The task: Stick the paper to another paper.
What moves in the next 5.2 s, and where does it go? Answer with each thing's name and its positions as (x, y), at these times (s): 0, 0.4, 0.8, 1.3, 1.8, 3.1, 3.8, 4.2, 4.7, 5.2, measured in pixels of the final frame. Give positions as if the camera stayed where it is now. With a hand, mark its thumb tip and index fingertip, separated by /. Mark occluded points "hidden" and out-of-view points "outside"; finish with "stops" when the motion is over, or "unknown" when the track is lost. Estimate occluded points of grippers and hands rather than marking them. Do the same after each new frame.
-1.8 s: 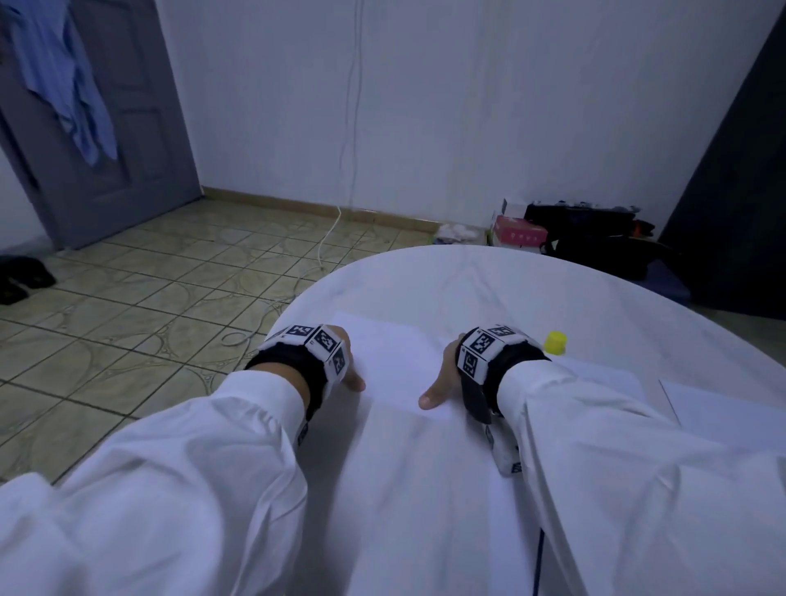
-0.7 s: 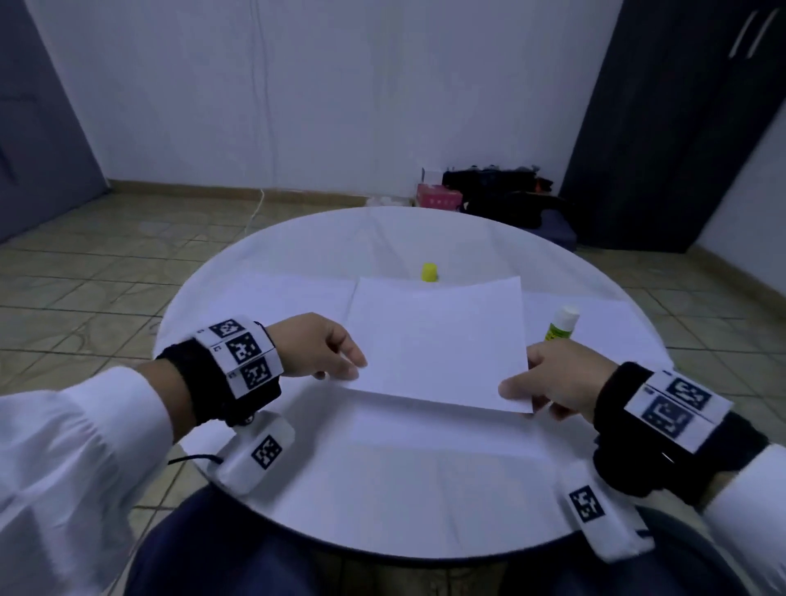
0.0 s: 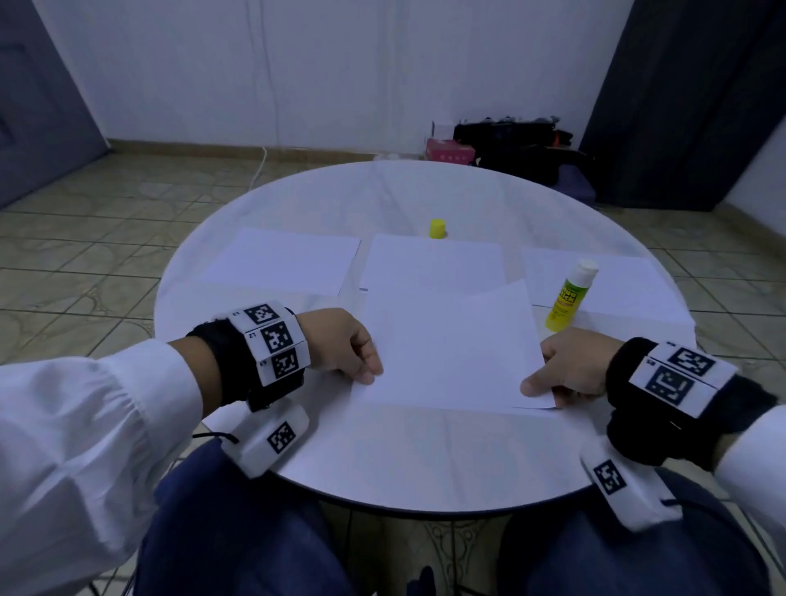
white paper sheet: (450, 347) (448, 348) (447, 350) (447, 351) (452, 353) (451, 359) (474, 362) (441, 356) (391, 365) (448, 359)
left hand: (372, 379)/(379, 371) (370, 382)/(379, 370) (370, 385)/(378, 371) (370, 384)/(378, 372) (370, 384)/(379, 372) (367, 385)/(353, 367) (435, 404)/(442, 313) (364, 398)/(384, 302) stops
right hand: (524, 391)/(541, 387) (522, 391)/(539, 384) (522, 392)/(536, 383) (522, 392)/(540, 376) (540, 395)/(545, 374) (536, 393)/(526, 327) (535, 396)/(524, 342) (459, 392)/(435, 373) (392, 396)/(375, 332) (537, 414)/(501, 314)

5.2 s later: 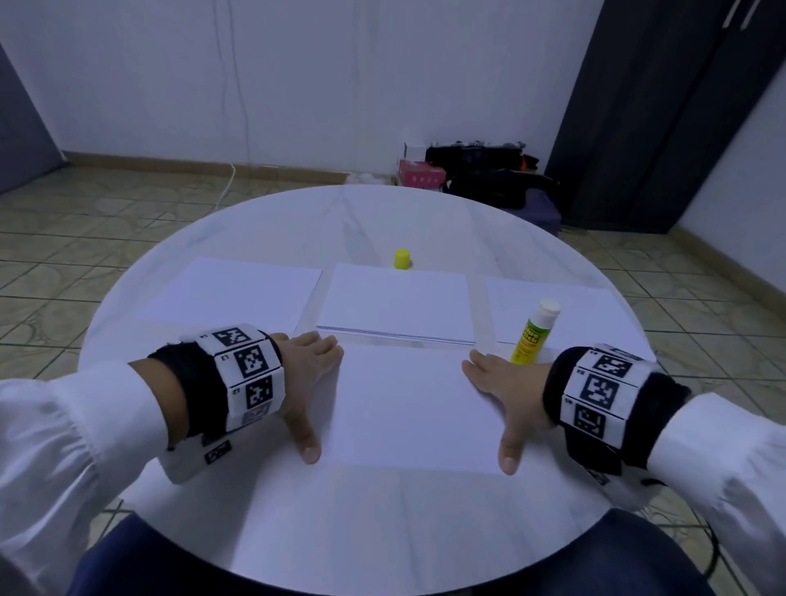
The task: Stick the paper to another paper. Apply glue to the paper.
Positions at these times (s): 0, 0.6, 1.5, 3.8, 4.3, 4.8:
white paper sheet: (408, 407) (466, 419) (406, 403) (395, 302) stops
white paper sheet: (567, 317) (567, 317) (567, 317) (567, 317) (567, 317) (566, 295)
left hand: (315, 455)/(340, 343) (458, 466)/(453, 348) (354, 437)/(358, 323) (488, 303)/(464, 281) unknown
right hand: (501, 467)/(465, 353) (498, 466)/(466, 360) (498, 462)/(469, 364) (568, 374)/(572, 379) unknown

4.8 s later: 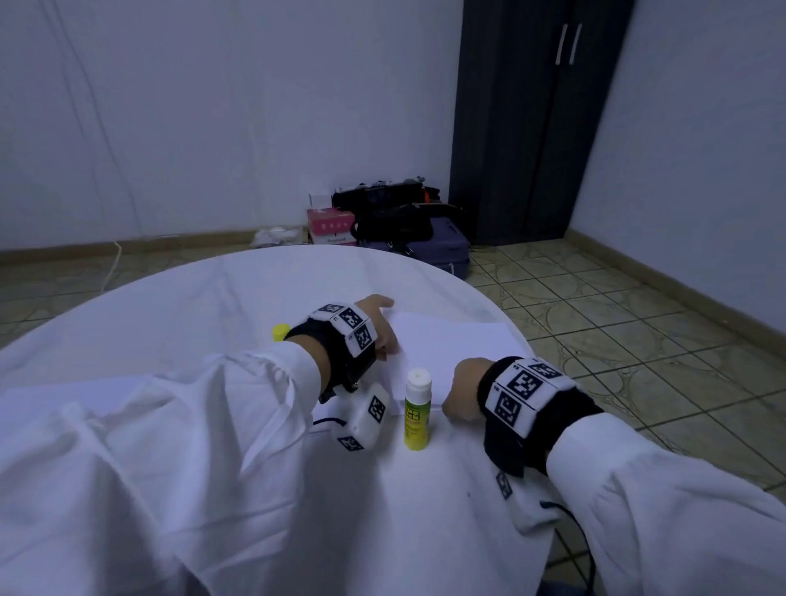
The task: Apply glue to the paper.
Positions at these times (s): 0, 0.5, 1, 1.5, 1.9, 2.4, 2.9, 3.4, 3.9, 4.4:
yellow glue stick: (418, 409) (436, 389) (323, 412) (183, 475) (318, 449) (312, 443) (162, 564) outside (399, 464) (410, 505)
white paper sheet: (452, 347) (393, 390) (324, 502) (315, 527) stops
left hand: (395, 349)/(386, 311) (315, 383)/(334, 373) outside/(215, 493) outside/(194, 582) outside/(206, 567) outside/(208, 530) outside/(190, 510) outside/(200, 501) outside/(255, 494) outside/(258, 508)
right hand: (454, 415)/(466, 410) (414, 409)/(427, 407) (328, 431)/(338, 405) (169, 473)/(198, 464) (309, 448)/(327, 445) (304, 449)/(317, 449) (130, 570)/(166, 555) outside (380, 471)/(403, 461) (393, 516)/(416, 509)

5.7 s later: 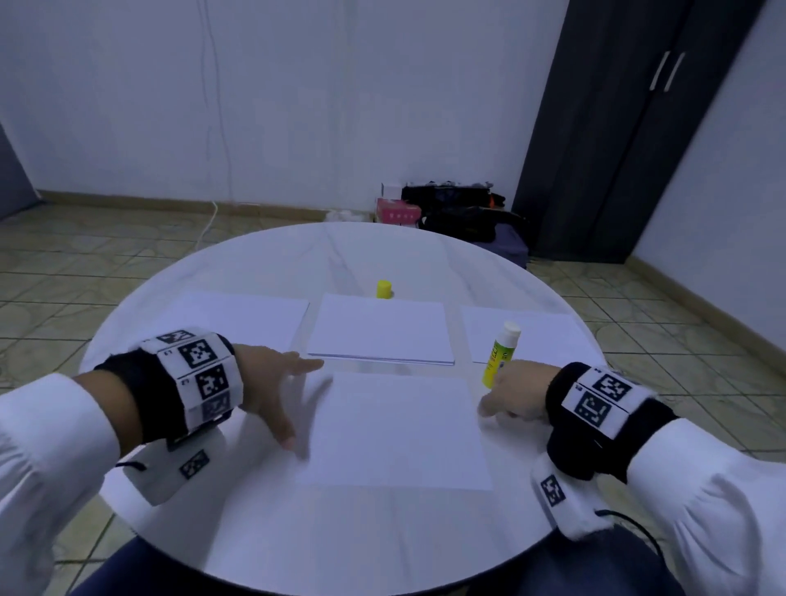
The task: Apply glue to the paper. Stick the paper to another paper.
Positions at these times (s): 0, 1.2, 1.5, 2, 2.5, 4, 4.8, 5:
white paper sheet: (239, 320) (232, 315) (223, 304) (349, 331) (391, 409) (389, 420) (388, 421) (390, 427)
left hand: (293, 445)/(318, 357) (216, 343)/(182, 343) (199, 338)/(189, 344) (273, 367)/(283, 360) (309, 446)/(316, 430) (308, 459)/(316, 447) (306, 461)/(315, 447) (309, 458)/(318, 430)
right hand: (481, 413)/(505, 413) (254, 338)/(283, 318) (249, 320)/(267, 319) (401, 358)/(403, 349) (462, 445)/(484, 442) (469, 461)/(484, 443) (477, 469)/(477, 442) (473, 465)/(483, 406)

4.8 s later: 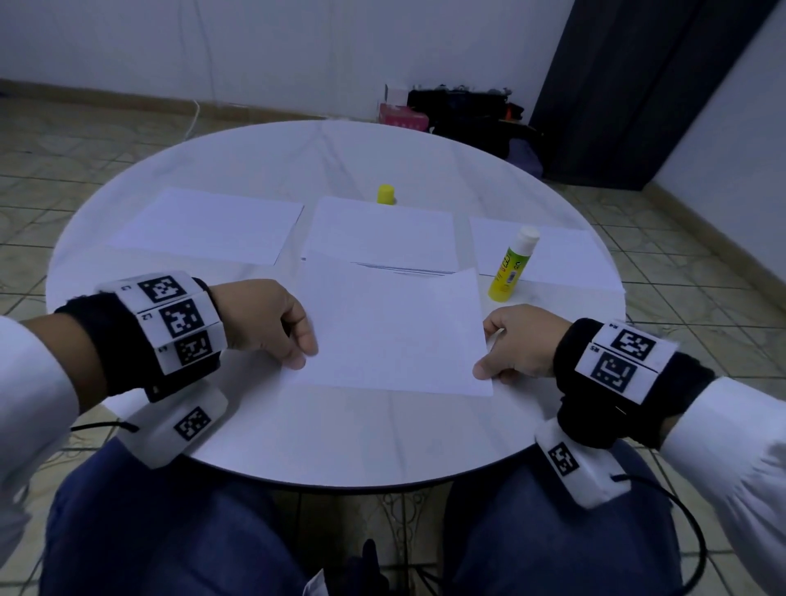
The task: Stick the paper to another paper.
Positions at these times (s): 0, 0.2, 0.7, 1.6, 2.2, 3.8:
white paper sheet: (388, 328) (389, 334) (349, 374) (447, 350) (386, 338) (387, 335)
left hand: (301, 365)/(310, 352) (304, 362)/(313, 335) (305, 367)/(319, 284) (445, 402)/(440, 294) (308, 388)/(323, 275) (292, 339)/(317, 321)
right hand: (478, 378)/(480, 353) (474, 374)/(488, 318) (309, 377)/(318, 317) (453, 392)/(437, 285) (450, 388)/(421, 295) (481, 394)/(438, 293)

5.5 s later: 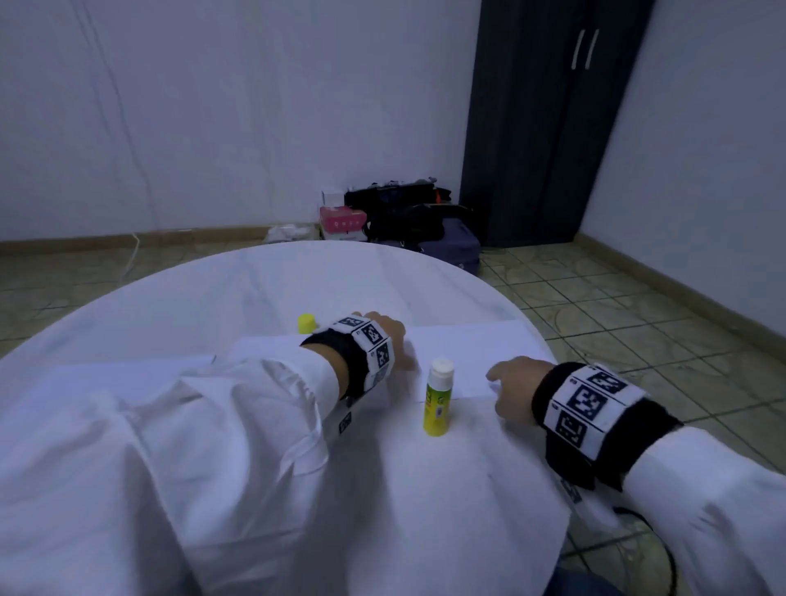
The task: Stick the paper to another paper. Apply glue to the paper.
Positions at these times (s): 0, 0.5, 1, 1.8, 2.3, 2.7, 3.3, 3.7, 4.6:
yellow glue stick: (438, 397) (438, 397) (438, 397) (460, 380) (293, 410) (240, 435) (352, 405) (223, 475) (420, 469)
white paper sheet: (473, 353) (473, 353) (487, 340) (380, 495) outside stops

